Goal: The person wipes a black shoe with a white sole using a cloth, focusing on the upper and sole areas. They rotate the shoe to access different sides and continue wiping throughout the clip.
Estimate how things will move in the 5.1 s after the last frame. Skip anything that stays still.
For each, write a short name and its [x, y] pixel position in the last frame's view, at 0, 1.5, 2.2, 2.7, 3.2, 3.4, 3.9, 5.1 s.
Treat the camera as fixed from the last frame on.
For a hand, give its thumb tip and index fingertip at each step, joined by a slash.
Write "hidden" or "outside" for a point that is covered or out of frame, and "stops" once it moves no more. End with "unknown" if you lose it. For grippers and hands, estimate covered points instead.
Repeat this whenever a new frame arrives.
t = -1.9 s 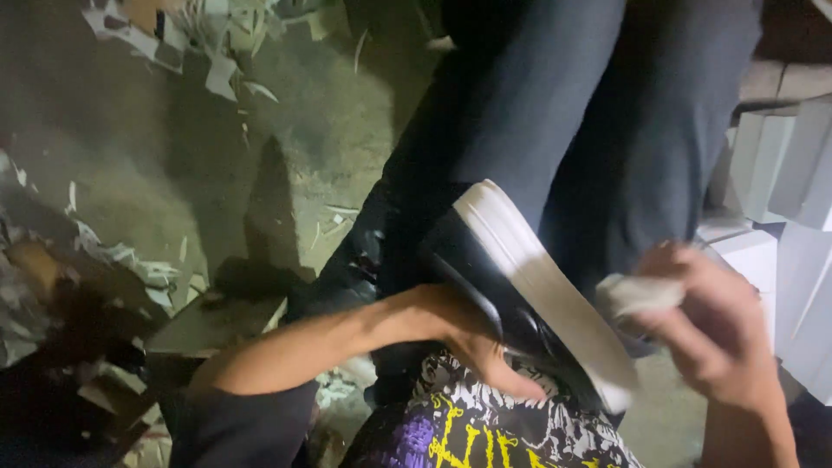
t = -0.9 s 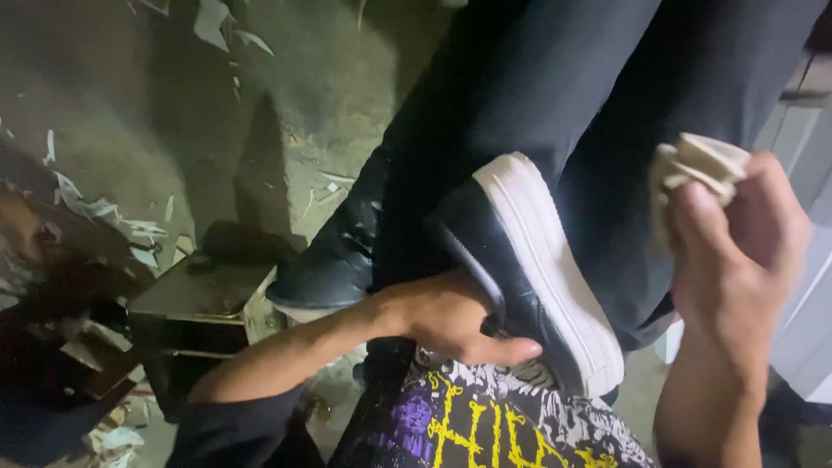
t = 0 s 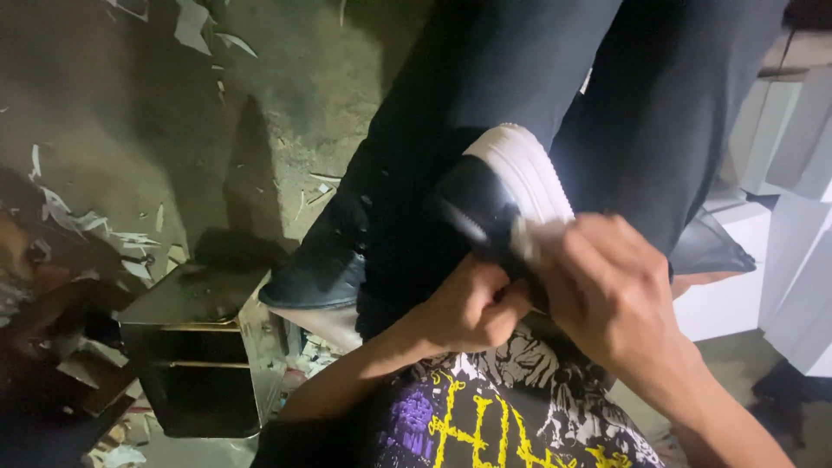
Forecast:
black shoe with white sole: [514, 208] [529, 220] [533, 216] [524, 217] [519, 211] [524, 211] [565, 253] [566, 301]
folded beige cloth: [537, 239] [605, 259] [598, 247] [568, 252] [556, 253] [569, 247] [769, 241] [640, 290]
left hand: [521, 299]/[509, 312] [534, 288]/[522, 305] [535, 285]/[511, 307] [537, 287]/[521, 312] [527, 285]/[509, 305] [532, 280]/[510, 305] [531, 295]/[481, 307] [538, 315]/[507, 321]
right hand: [544, 254]/[535, 246] [596, 255]/[615, 277] [605, 264]/[619, 281] [565, 266]/[582, 270] [565, 271]/[591, 278] [570, 262]/[591, 274] [729, 237]/[758, 225] [612, 300]/[619, 284]

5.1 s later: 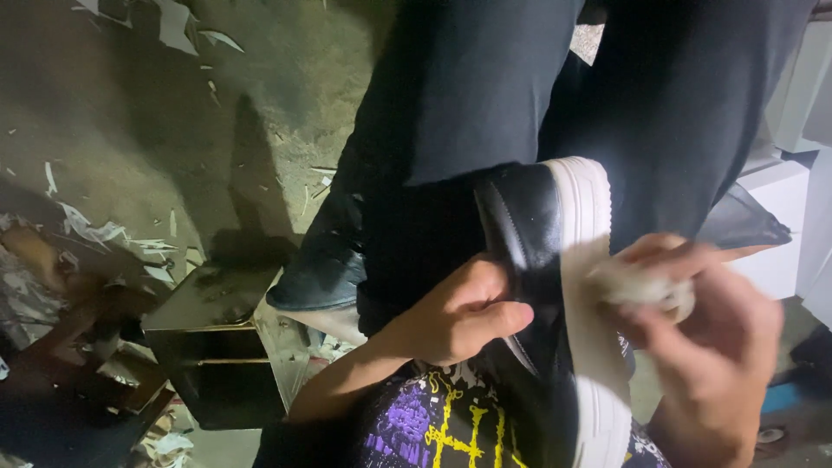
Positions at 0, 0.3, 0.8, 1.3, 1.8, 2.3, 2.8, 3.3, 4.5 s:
black shoe with white sole: [562, 306] [552, 274] [561, 309] [560, 303] [561, 303] [584, 318] [576, 323] [582, 328] [584, 332]
folded beige cloth: [643, 289] [568, 309] [594, 305] [594, 319] [601, 300] [766, 267] [635, 334] [646, 351] [652, 352]
left hand: [531, 321]/[499, 328] [546, 326]/[513, 343] [551, 336]/[512, 351] [551, 337]/[510, 348] [553, 340]/[510, 350] [544, 345]/[500, 346] [546, 360]/[496, 362] [544, 366]/[510, 358] [557, 372]/[499, 369]
right hand: [612, 301]/[621, 282] [560, 314]/[589, 319] [581, 314]/[611, 322] [581, 326]/[592, 328] [577, 313]/[596, 324] [747, 281]/[763, 250] [588, 377]/[582, 356] [588, 351]/[590, 363] [608, 377]/[593, 366]

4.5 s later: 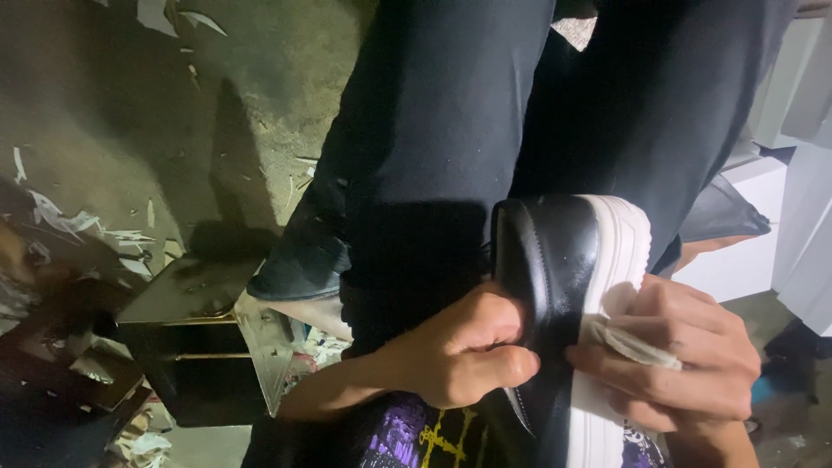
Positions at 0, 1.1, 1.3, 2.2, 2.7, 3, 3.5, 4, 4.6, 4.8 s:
black shoe with white sole: [567, 322] [564, 288] [582, 304] [617, 309] [616, 309] [617, 307] [617, 308] [598, 307] [579, 307] [577, 309]
folded beige cloth: [634, 343] [739, 246] [759, 267] [729, 259] [740, 263] [739, 264] [740, 269] [719, 256] [696, 250] [696, 250]
left hand: [539, 363]/[481, 361] [538, 328]/[500, 335] [554, 328]/[548, 333] [594, 381]/[514, 389] [591, 379]/[500, 380] [593, 382]/[499, 384] [592, 377]/[496, 386] [561, 381]/[502, 392] [558, 375]/[528, 378] [556, 374]/[483, 381]
right hand: [591, 368]/[576, 358] [745, 247]/[759, 205] [760, 270]/[774, 229] [705, 268]/[724, 218] [718, 271]/[730, 227] [716, 270]/[733, 225] [715, 274]/[734, 231] [682, 267]/[710, 208] [665, 265]/[694, 211] [661, 263]/[692, 207]

